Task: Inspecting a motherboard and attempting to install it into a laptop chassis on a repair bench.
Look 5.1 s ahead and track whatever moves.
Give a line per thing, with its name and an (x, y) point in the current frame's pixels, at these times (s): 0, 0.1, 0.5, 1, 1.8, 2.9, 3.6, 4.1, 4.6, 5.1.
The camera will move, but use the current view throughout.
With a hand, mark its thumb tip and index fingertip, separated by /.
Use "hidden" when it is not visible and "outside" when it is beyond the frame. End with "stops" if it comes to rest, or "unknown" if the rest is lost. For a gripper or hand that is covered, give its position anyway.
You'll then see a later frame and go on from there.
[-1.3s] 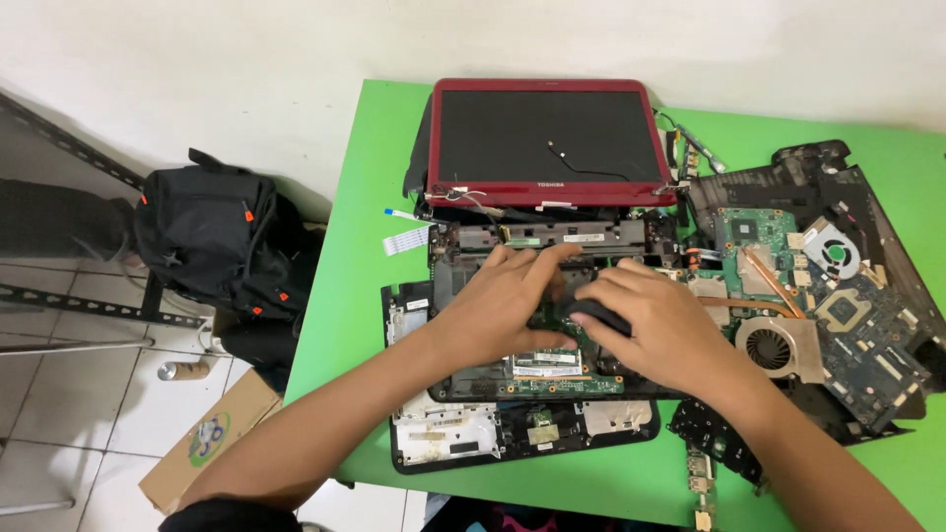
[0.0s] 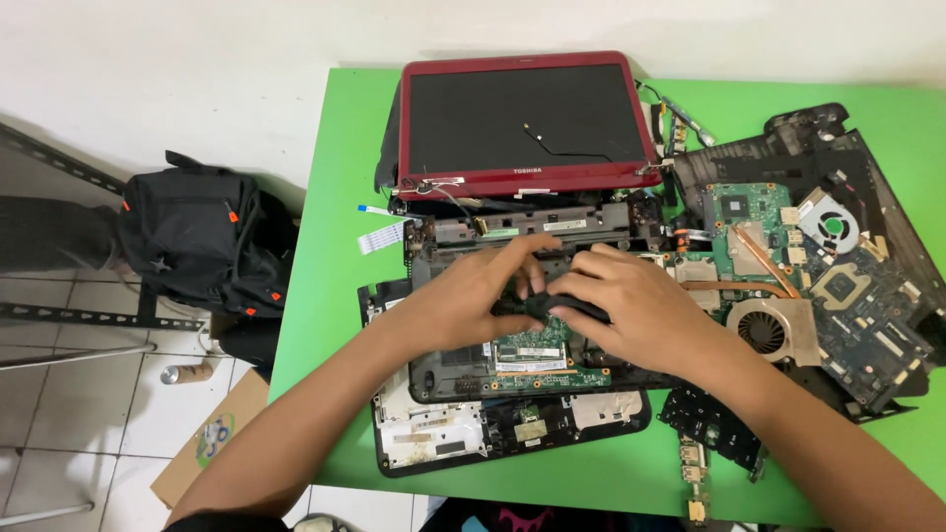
black handheld screwdriver: (571, 307) (570, 306) (580, 323) (581, 328) (578, 324) (567, 335) (574, 312) (579, 301) (577, 309) (574, 314)
left hand: (538, 329)/(558, 246) (537, 331)/(555, 245) (533, 327)/(555, 241) (532, 324)/(563, 257) (530, 326)/(565, 273) (538, 327)/(557, 294) (538, 329)/(564, 273) (540, 330)/(557, 242) (540, 330)/(558, 243) (536, 327)/(559, 251)
right hand: (558, 306)/(560, 301) (560, 306)/(561, 300) (562, 325)/(562, 313) (562, 335)/(562, 323) (560, 330)/(563, 315) (568, 340)/(566, 333) (567, 314)/(563, 307) (566, 298)/(569, 292) (563, 310)/(567, 301) (559, 321)/(561, 309)

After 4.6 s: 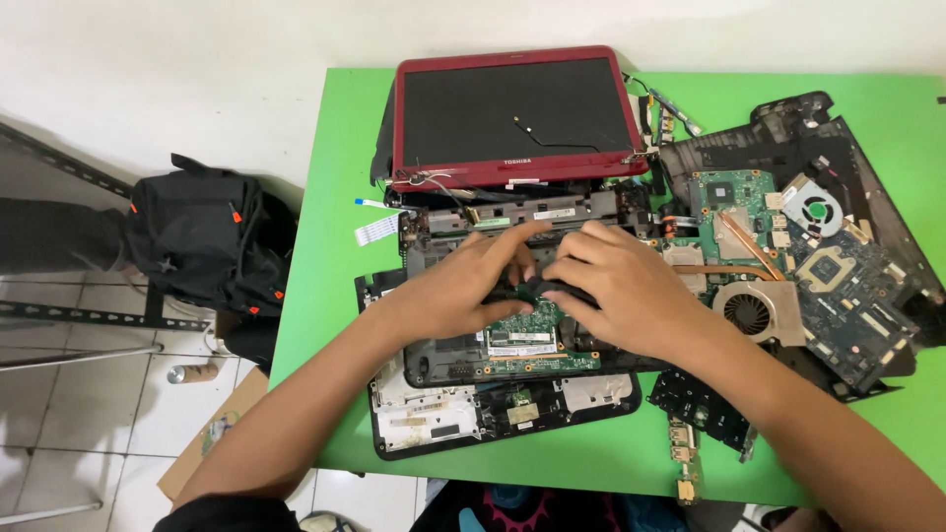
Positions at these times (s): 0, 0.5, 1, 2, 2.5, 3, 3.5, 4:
black handheld screwdriver: (568, 291) (565, 296) (560, 317) (566, 357) (565, 346) (570, 364) (590, 366) (615, 345)
left hand: (531, 311)/(547, 226) (527, 309)/(548, 234) (523, 306)/(551, 237) (528, 309)/(557, 245) (530, 309)/(560, 270) (544, 331)/(564, 274) stops
right hand: (554, 292)/(558, 284) (550, 302)/(552, 292) (548, 323)/(552, 311) (562, 358)/(549, 349) (570, 352)/(549, 337) (577, 373)/(559, 356) (608, 376)/(596, 364) (619, 364)/(615, 343)

